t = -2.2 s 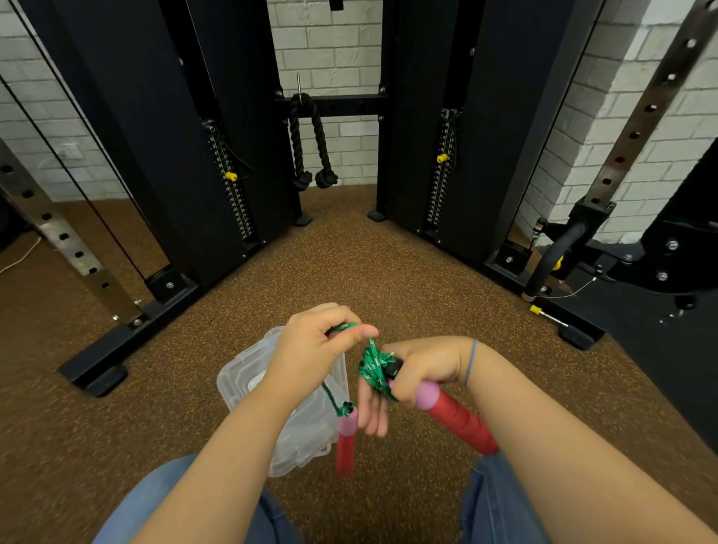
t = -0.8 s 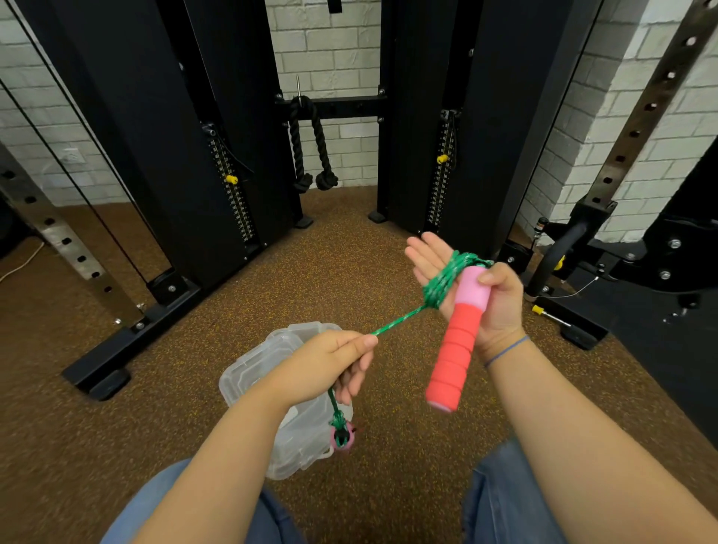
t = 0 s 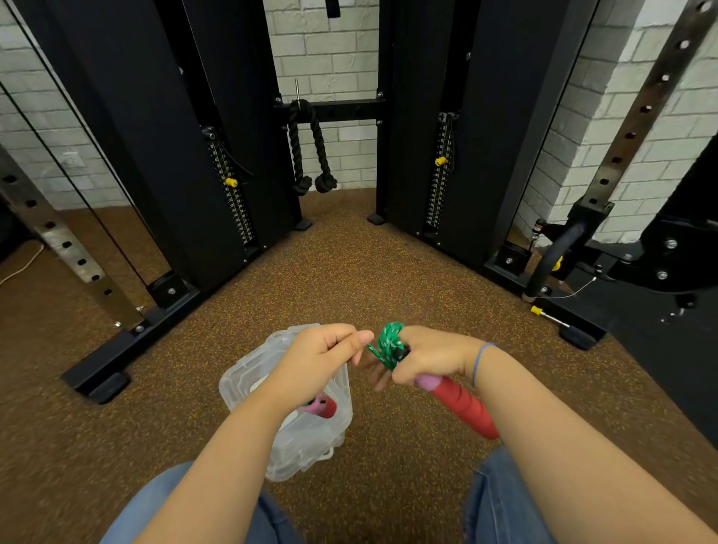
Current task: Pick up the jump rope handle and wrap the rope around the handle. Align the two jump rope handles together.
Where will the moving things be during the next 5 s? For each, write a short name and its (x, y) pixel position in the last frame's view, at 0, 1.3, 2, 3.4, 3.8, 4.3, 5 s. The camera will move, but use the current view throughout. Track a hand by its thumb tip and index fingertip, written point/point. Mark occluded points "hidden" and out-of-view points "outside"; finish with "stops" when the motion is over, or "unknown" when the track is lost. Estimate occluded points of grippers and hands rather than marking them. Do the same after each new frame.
green jump rope with red and pink handles: (424, 379) (420, 326) (421, 320) (400, 399) (399, 399) (400, 399) (401, 394)
left hand: (374, 333)/(355, 365) (373, 320)/(375, 347) (387, 340)/(396, 351) (365, 424)/(404, 351) (380, 436)/(383, 361) (383, 444)/(389, 373) (374, 424)/(393, 360)
right hand: (403, 383)/(373, 381) (418, 299)/(371, 248) (435, 290)/(394, 243) (390, 404)/(367, 397) (356, 379)/(360, 388) (365, 358)/(351, 392) (351, 338)/(355, 378)

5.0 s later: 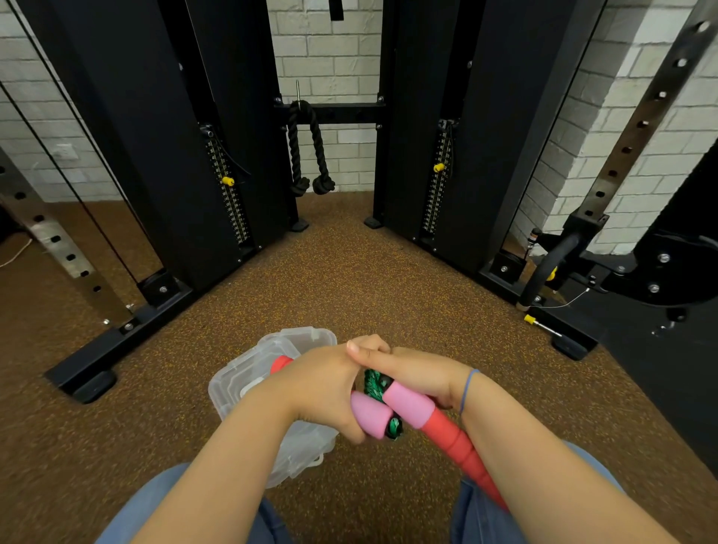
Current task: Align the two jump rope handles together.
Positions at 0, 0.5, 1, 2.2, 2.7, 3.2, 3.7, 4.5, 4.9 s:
green jump rope with red and pink handles: (395, 404) (398, 400) (389, 388) (357, 360) (352, 355) (347, 357) (354, 364) (363, 362) (360, 363)
left hand: (367, 434)/(388, 368) (388, 430)/(383, 369) (371, 410)/(375, 373) (336, 378)/(360, 345) (335, 375)/(356, 343) (342, 375)/(358, 347) (353, 360)/(355, 346) (365, 356)/(369, 342) (369, 328)/(375, 337)
right hand: (346, 346)/(348, 386) (382, 371)/(359, 393) (375, 403)/(347, 408) (334, 394)/(334, 373) (332, 379)/(350, 376) (335, 382)/(348, 362) (353, 369)/(363, 356) (366, 358)/(372, 309) (373, 354)/(372, 305)

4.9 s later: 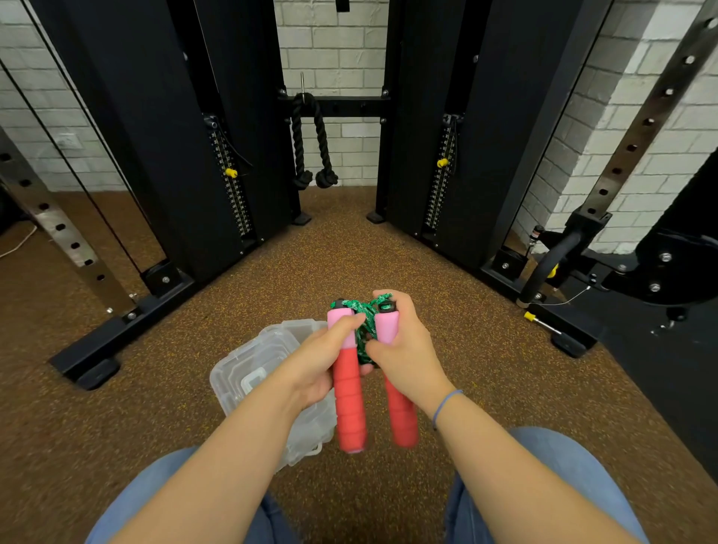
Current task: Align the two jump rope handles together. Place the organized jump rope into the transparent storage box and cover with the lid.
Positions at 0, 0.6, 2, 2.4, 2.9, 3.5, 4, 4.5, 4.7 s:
green jump rope with red and pink handles: (359, 353) (365, 362) (273, 317) (230, 317) (200, 292) (224, 304) (276, 359) (309, 385) (314, 386)
transparent lid with white handle: (264, 390) (264, 390) (264, 390) (264, 390) (262, 386) (281, 358) (362, 332) (365, 330) (364, 322)
left hand: (369, 319)/(375, 328) (357, 297)/(358, 321) (304, 297)/(279, 270) (263, 304)/(241, 272) (204, 278)/(223, 272) (232, 291)/(250, 291) (298, 354)/(285, 328) (319, 388)/(304, 362) (321, 392)/(305, 367)
right hand: (373, 344)/(372, 297) (372, 314)/(361, 293) (327, 261)/(310, 268) (303, 382)/(318, 355) (269, 378)/(310, 350) (310, 342)/(327, 321) (394, 328)/(416, 317) (400, 329)/(420, 317) (402, 326)/(416, 314)

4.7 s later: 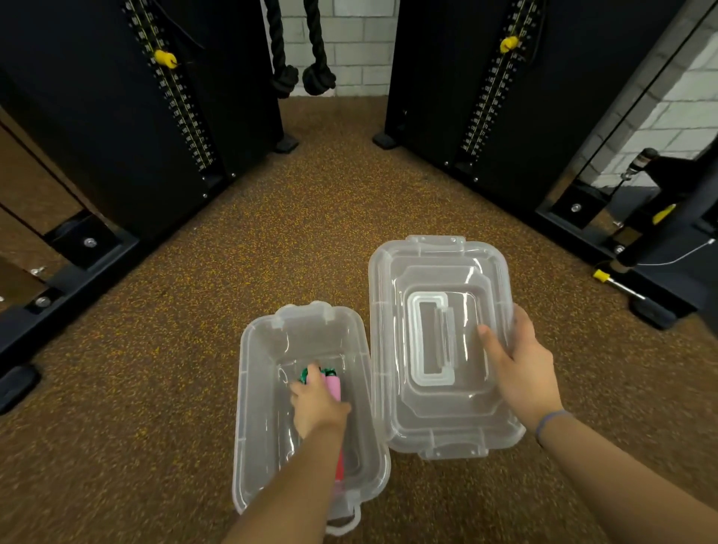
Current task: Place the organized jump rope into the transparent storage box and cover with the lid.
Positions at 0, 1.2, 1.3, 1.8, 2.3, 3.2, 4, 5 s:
green jump rope with red and pink handles: (334, 404) (336, 412) (324, 417) stops
transparent storage box: (310, 413) (310, 413) (310, 413) (310, 413) (310, 413) (316, 414) (363, 376) (393, 319)
transparent lid with white handle: (444, 343) (446, 368) (444, 372) (394, 403) (307, 406) (309, 404) (361, 362) (395, 301)
left hand: (344, 408)/(317, 371) (347, 390)/(297, 351) (341, 385)/(297, 343) (241, 341)/(220, 304) (255, 376)/(212, 352) (207, 453)/(236, 481) (242, 346)/(285, 377) (334, 293)/(297, 304)
right hand: (485, 328)/(502, 302) (482, 344)/(502, 316) (479, 344)/(502, 317) (425, 368)/(446, 339) (346, 374)/(375, 346) (282, 317)/(319, 293) (389, 312)/(404, 312) (446, 280)/(469, 285)

